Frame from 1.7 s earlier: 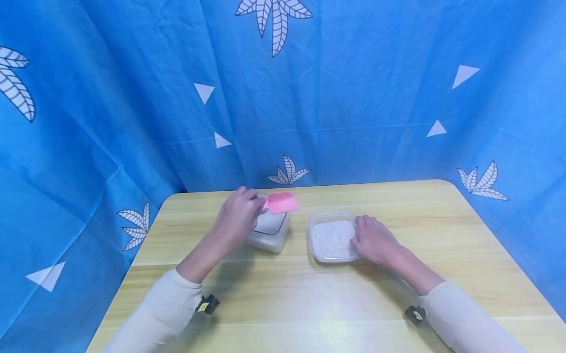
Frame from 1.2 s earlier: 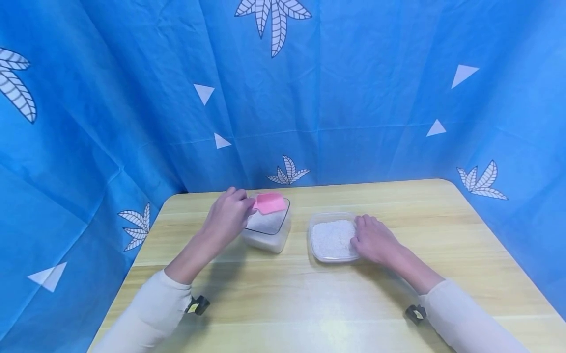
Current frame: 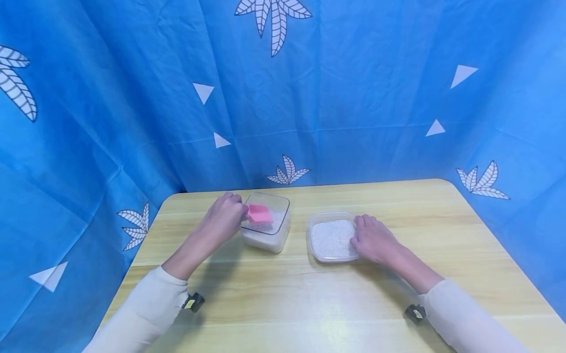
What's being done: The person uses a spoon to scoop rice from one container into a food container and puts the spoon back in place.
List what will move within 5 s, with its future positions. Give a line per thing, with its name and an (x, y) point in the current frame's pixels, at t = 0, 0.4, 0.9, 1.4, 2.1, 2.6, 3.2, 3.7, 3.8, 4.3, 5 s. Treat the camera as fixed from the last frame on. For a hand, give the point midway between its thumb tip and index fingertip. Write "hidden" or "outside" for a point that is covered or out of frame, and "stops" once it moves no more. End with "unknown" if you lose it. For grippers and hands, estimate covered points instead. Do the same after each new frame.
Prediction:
pink plastic scoop: (258, 214) (260, 218) (265, 220) (269, 220) (273, 220) (274, 218) (274, 218) (273, 219) (273, 219) (272, 217) (270, 214)
left hand: (243, 217) (243, 216) (248, 214) (254, 217) (260, 214) (259, 214) (260, 215) (260, 219) (260, 219) (256, 222) (254, 220)

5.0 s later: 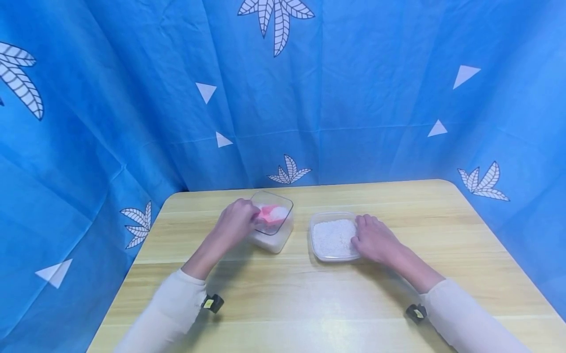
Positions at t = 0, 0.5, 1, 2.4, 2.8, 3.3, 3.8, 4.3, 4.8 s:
pink plastic scoop: (272, 214) (271, 211) (268, 209) (292, 206) (301, 209) (307, 213) (309, 214) stops
left hand: (255, 220) (253, 216) (250, 215) (275, 212) (284, 214) (291, 217) (293, 217) stops

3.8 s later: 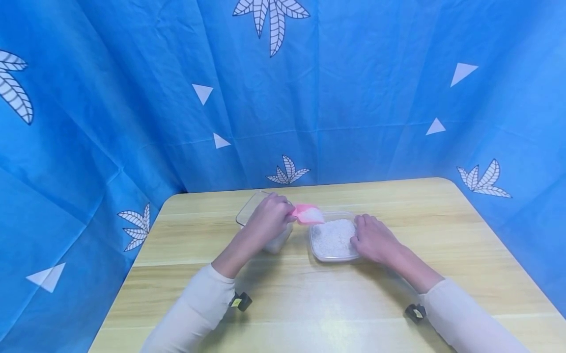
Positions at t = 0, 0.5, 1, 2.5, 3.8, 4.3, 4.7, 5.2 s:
pink plastic scoop: (307, 214) (309, 214) (309, 215) (304, 212) (277, 203) (269, 205) (262, 206) (259, 212)
left hand: (291, 217) (294, 217) (295, 218) (284, 211) (258, 203) (250, 205) (244, 208) (241, 211)

